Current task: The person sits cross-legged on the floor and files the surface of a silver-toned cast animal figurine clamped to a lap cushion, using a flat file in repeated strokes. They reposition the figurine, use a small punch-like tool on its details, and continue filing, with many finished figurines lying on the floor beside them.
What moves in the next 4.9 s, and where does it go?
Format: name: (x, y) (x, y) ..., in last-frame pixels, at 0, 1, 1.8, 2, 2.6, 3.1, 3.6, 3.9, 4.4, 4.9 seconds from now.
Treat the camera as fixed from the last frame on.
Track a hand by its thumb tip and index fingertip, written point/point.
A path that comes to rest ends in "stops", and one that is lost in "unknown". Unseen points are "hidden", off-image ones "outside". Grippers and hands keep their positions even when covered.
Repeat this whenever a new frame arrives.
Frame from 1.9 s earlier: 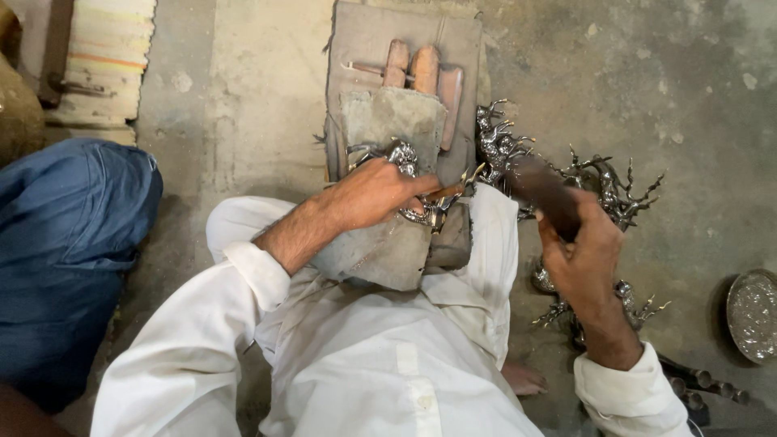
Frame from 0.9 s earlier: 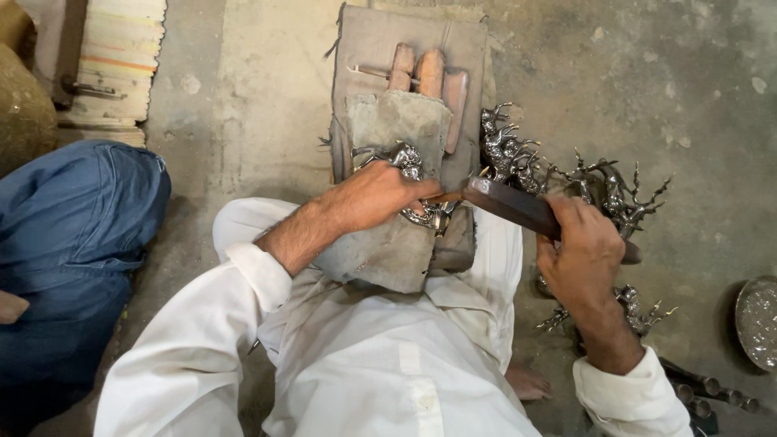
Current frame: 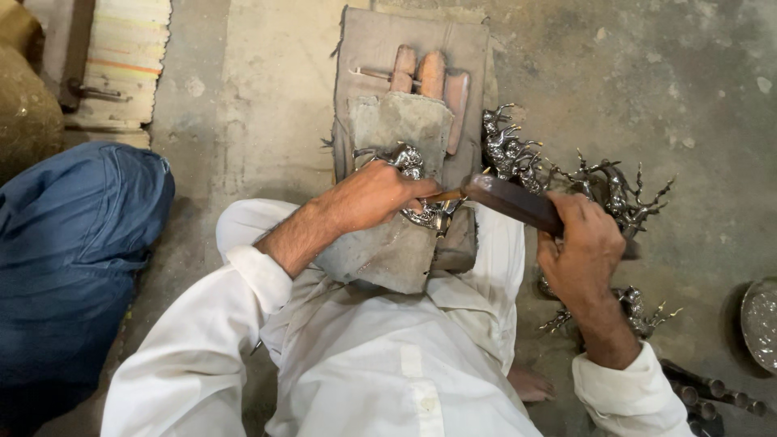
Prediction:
small brown-handled metal punch: (442, 197) (424, 180) (427, 180) (413, 165) (425, 181) (427, 182) (428, 183) (431, 180) (437, 194) (440, 195)
dark flat wooden striking stick: (544, 215) (532, 177) (550, 171) (544, 199) (537, 187) (538, 191) (536, 181) (520, 197) (543, 202) (541, 206)
left hand: (415, 206)/(432, 193) (413, 199)/(418, 177) (415, 202)/(420, 176) (411, 193)/(412, 167) (415, 203)/(415, 180) (415, 205)/(418, 181) (411, 204)/(415, 185) (422, 205)/(423, 181) (423, 209)/(429, 189) (421, 209)/(433, 192)
right hand: (545, 222)/(557, 193) (532, 196)/(536, 160) (538, 197)/(545, 170) (534, 214)/(537, 179) (533, 196)/(542, 168) (534, 199)/(539, 171) (529, 198)/(540, 177) (519, 214)/(527, 190) (540, 209)/(552, 183) (541, 213)/(554, 190)

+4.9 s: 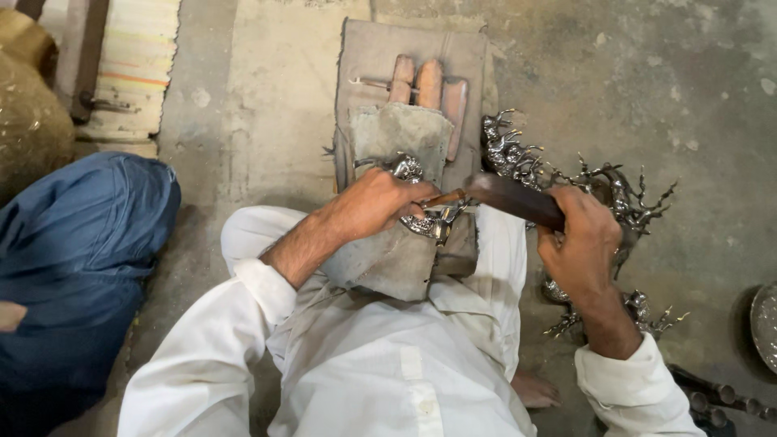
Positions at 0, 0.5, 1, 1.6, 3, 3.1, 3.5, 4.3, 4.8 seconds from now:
silver deer figurine: (412, 199) (412, 199) (412, 199) (412, 199) (400, 267) (414, 264) (397, 192) (394, 186) (394, 186)
small brown-handled metal punch: (441, 200) (397, 182) hidden hidden hidden hidden hidden hidden hidden
dark flat wooden striking stick: (543, 210) (549, 224) (515, 351) hidden hidden hidden hidden (520, 345) (520, 345)
grey cord strap: (427, 205) (427, 205) (427, 205) (407, 205) (403, 185) (406, 198) (413, 239) (387, 229) (389, 222)
left hand: (423, 214)/(434, 197) (389, 197)/(411, 183) (438, 408)/(442, 394) (357, 212)/(363, 187) (370, 169)/(356, 171) (368, 187)/(355, 184) (373, 257)/(364, 247) (358, 230)/(358, 217) (368, 216)/(354, 191)
right hand: (542, 217)/(555, 193) (521, 227)/(533, 227) (511, 284)/(518, 277) (444, 206)/(444, 199) (447, 230)/(438, 228) (460, 221)/(448, 218) (419, 130)/(410, 126) (399, 235)/(416, 213) (412, 225)/(429, 214)

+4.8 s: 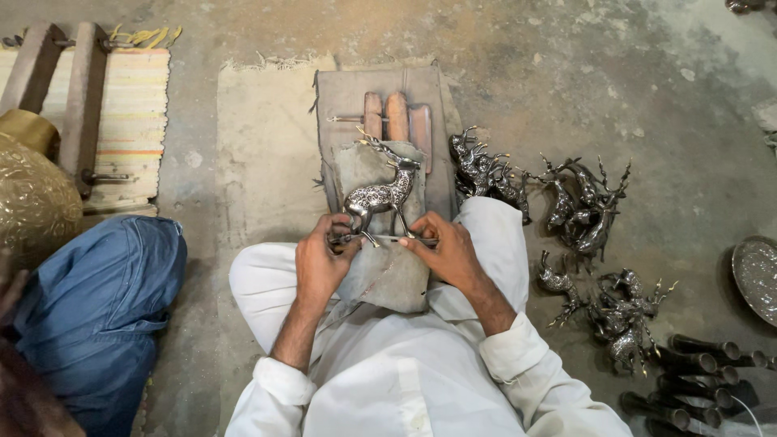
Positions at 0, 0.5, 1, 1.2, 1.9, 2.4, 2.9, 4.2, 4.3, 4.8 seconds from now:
small brown-handled metal punch: hidden hidden hidden hidden (309, 213) (320, 183) (349, 167) (343, 158) (348, 154) (398, 160)
dark flat wooden striking stick: (522, 326) (522, 326) (522, 326) (522, 326) (522, 326) (523, 330) (532, 256) (433, 201) (438, 198) (451, 169)
left hand: (361, 241)/(345, 220) (362, 245)/(347, 224) (366, 252)/(349, 234) (368, 254)/(351, 235) (313, 212)/(313, 202) (341, 199)/(334, 181) (361, 186)/(356, 165) (365, 173)/(357, 156) (369, 176)/(362, 156) (404, 187)/(405, 167)
right hand: (403, 243)/(417, 230) (403, 242)/(417, 227) (407, 255)/(421, 235) (408, 258)/(421, 237) (516, 237)/(519, 232) (503, 293)/(512, 284) (535, 251)/(529, 251) (443, 253)/(459, 232) (458, 242)/(470, 228) (517, 211)/(505, 198)

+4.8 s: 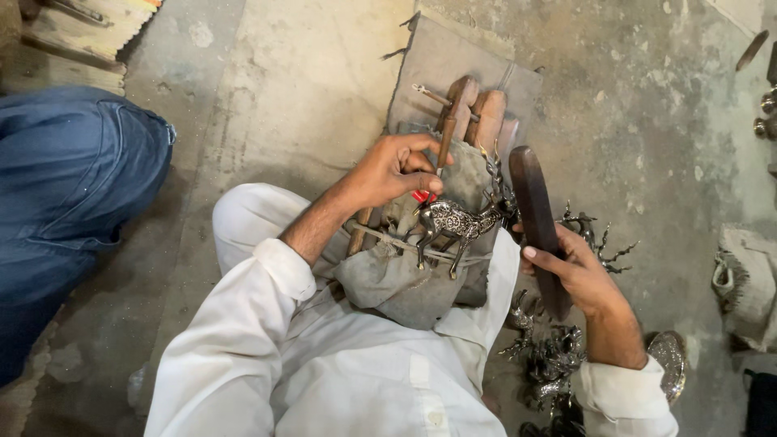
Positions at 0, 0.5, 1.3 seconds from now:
dark flat wooden striking stick: (539, 231) (550, 140) (597, 94)
right hand: (526, 252)/(519, 232) (540, 183)/(548, 162) (566, 146)/(583, 119)

